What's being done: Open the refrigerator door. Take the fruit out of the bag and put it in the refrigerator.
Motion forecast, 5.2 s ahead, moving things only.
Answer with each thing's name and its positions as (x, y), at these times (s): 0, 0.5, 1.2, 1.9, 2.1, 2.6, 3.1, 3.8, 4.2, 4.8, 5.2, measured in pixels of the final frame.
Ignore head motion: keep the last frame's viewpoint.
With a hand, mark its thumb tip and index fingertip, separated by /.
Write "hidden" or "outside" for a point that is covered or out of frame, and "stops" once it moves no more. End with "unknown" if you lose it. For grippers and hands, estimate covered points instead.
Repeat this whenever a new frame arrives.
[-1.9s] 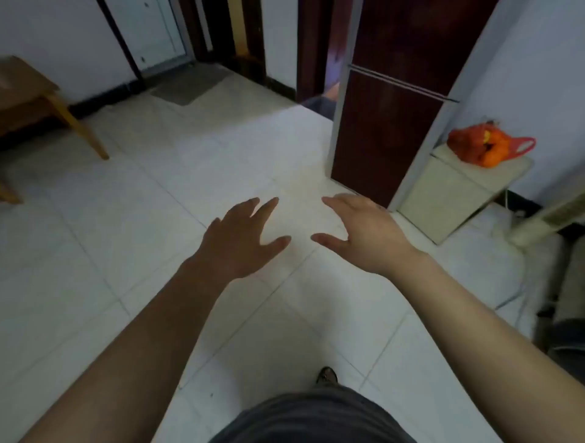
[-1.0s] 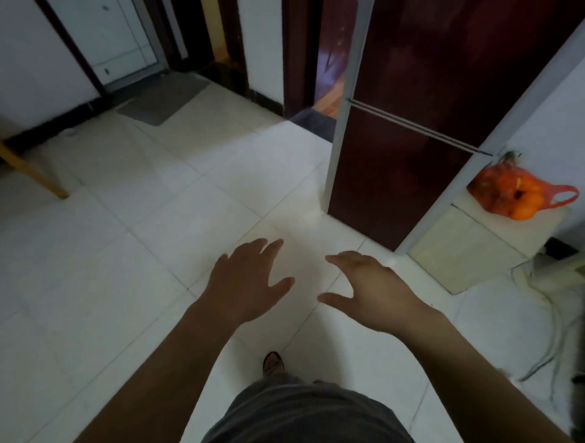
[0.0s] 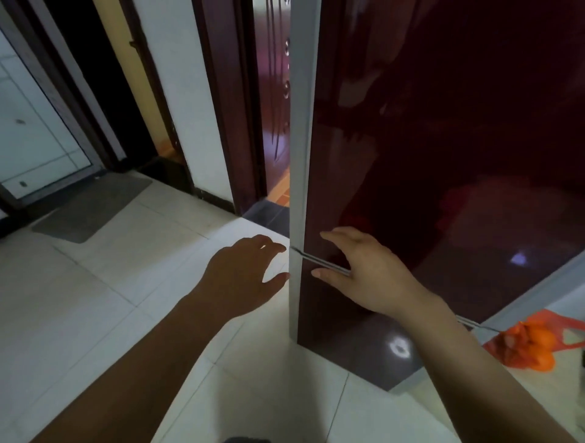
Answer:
dark red upper refrigerator door: (430, 146) (430, 146) (475, 88) (446, 103) (442, 111) (494, 147) (573, 198) (543, 222) (528, 239) (446, 342) (446, 342)
left hand: (291, 267)/(287, 240) (294, 146)/(293, 123) (302, 141)/(302, 115) (293, 170)/(274, 136) (288, 201)/(264, 160) (323, 414)/(285, 324) unknown
right hand: (313, 271)/(319, 228) (304, 182)/(320, 147) (318, 171)/(343, 126) (348, 185)/(364, 145) (350, 209)/(369, 163) (371, 387)/(415, 325) unknown

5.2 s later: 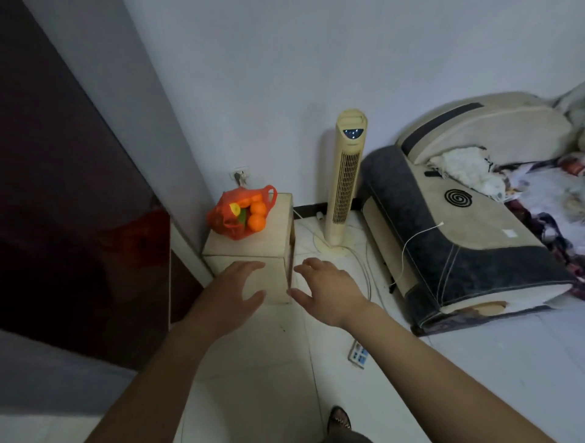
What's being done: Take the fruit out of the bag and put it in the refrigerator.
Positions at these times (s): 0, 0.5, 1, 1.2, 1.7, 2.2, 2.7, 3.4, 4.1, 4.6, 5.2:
yellow apple: (235, 209) (235, 209) (235, 209) (235, 209) (235, 209) (235, 209) (235, 209) (233, 207) (232, 208) (233, 189) (227, 189)
orange: hidden (242, 199) (242, 199) (242, 199) (242, 199) (242, 199) (242, 199) (242, 198) (245, 197) (252, 181) (245, 176)
left hand: (267, 288)/(266, 258) (267, 218)/(264, 203) (259, 194)/(258, 188) (252, 194)/(248, 190) (254, 195)/(246, 193) (247, 203)/(241, 200) (239, 204)/(223, 202) (239, 209)/(232, 200) (241, 206)/(221, 202) (245, 185)/(220, 181) (244, 181)/(211, 186)
right hand: (289, 288)/(294, 263) (277, 214)/(278, 205) (277, 187)/(279, 183) (265, 188)/(265, 185) (266, 186)/(260, 185) (252, 194)/(246, 195) (237, 194)/(228, 193) (247, 197)/(234, 193) (246, 195)/(238, 188) (254, 182)/(247, 168) (253, 176)/(234, 161)

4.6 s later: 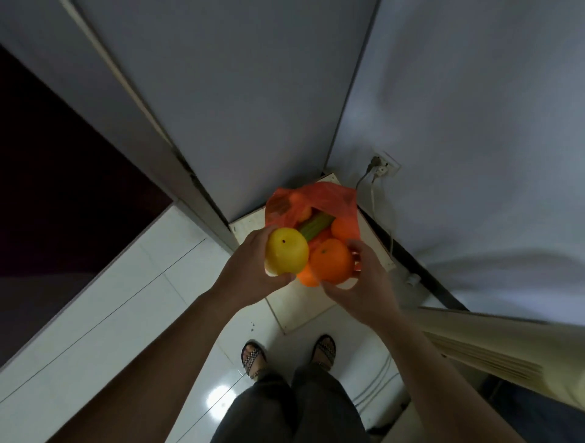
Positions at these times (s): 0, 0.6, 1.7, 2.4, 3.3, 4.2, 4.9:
yellow apple: (286, 251) (212, 317) outside outside outside outside outside
orange: (332, 261) (285, 304) outside outside outside outside outside
left hand: (298, 276)/(280, 222) (237, 359)/(186, 290) outside unknown
right hand: (319, 284)/(343, 241) (274, 350)/(287, 277) outside outside outside outside outside

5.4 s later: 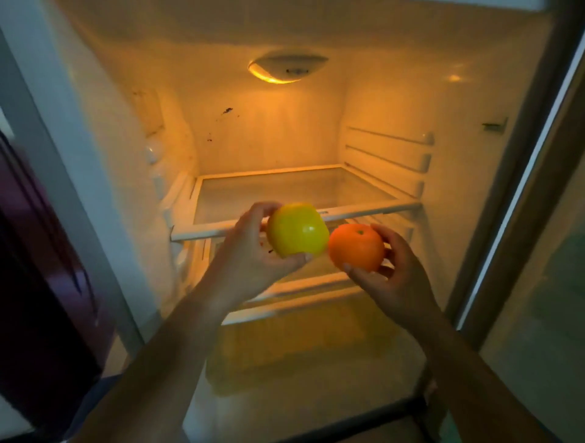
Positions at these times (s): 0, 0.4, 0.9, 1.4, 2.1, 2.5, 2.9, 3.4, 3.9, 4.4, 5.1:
yellow apple: (297, 232) (287, 184) (303, 183) (302, 179) (242, 181) (238, 181) (231, 173) (225, 166) stops
orange: (356, 248) (349, 185) (351, 184) (360, 180) (299, 183) (291, 182) (285, 178) (273, 170) (263, 168) (262, 165) (254, 165)
left hand: (313, 258)/(286, 204) (300, 198)/(279, 147) (315, 194)/(293, 148) (312, 187)/(296, 153) (257, 185)/(236, 152) (251, 188)/(231, 158) (244, 180)/(224, 156) (238, 170)/(218, 152) (230, 167)/(211, 149) stops
right hand: (341, 269)/(366, 225) (336, 193)/(359, 164) (336, 189)/(356, 160) (346, 188)/(360, 163) (289, 193)/(296, 168) (281, 190)/(287, 164) (277, 181)/(284, 160) (267, 173)/(272, 156) (258, 174)/(262, 155) (256, 171)/(260, 152) (250, 172)/(256, 152)

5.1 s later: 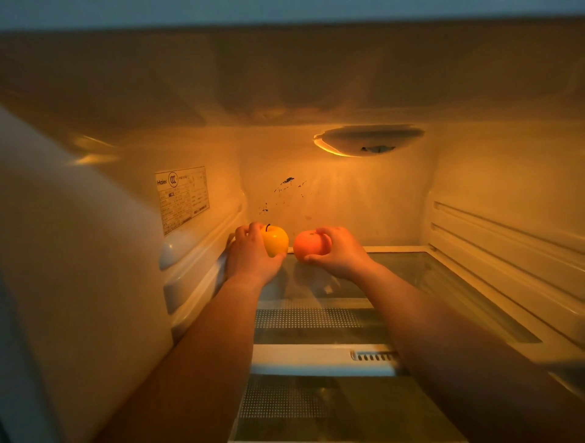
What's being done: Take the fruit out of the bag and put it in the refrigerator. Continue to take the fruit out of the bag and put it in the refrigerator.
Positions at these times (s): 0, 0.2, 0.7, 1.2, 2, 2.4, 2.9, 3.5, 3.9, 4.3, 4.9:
left hand: (284, 250)/(259, 226) (287, 251)/(261, 225) (287, 255)/(266, 226) (285, 248)/(264, 225) (292, 246)/(265, 213) (325, 294)/(302, 256) outside/(366, 426) unknown
right hand: (304, 257)/(314, 230) (305, 255)/(315, 228) (299, 257)/(311, 232) (300, 257)/(311, 232) (310, 256)/(330, 224) (330, 281)/(351, 245) outside unknown

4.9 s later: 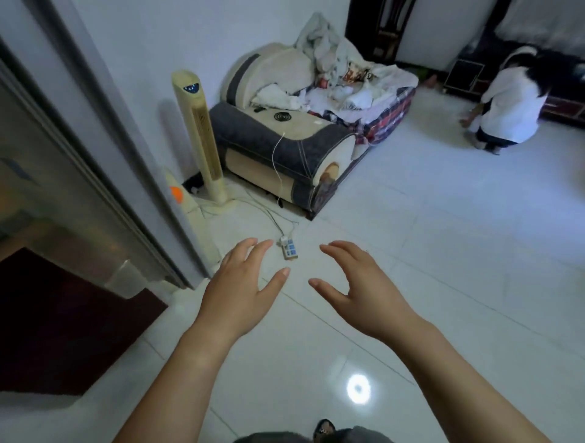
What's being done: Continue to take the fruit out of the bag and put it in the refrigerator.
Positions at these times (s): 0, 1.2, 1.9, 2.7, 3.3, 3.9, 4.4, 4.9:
orange: (175, 195) (175, 195) (175, 195) (174, 194) (165, 199) (128, 155) (166, 153) (241, 179)
orange: hidden (153, 188) (153, 188) (153, 188) (151, 188) (132, 130) (148, 131) (216, 159)
left hand: (290, 267)/(274, 238) (231, 109)/(215, 110) (146, 127)/(133, 132) (172, 184)/(157, 195) (171, 187)/(149, 196) (140, 142)/(109, 149) (171, 136)/(151, 148) (237, 160)/(237, 177)
right hand: (310, 279)/(316, 241) (239, 104)/(234, 99) (163, 124)/(156, 122) (156, 178)/(145, 177) (159, 189)/(142, 187) (145, 136)/(119, 123) (162, 133)/(134, 131) (229, 158)/(206, 164)

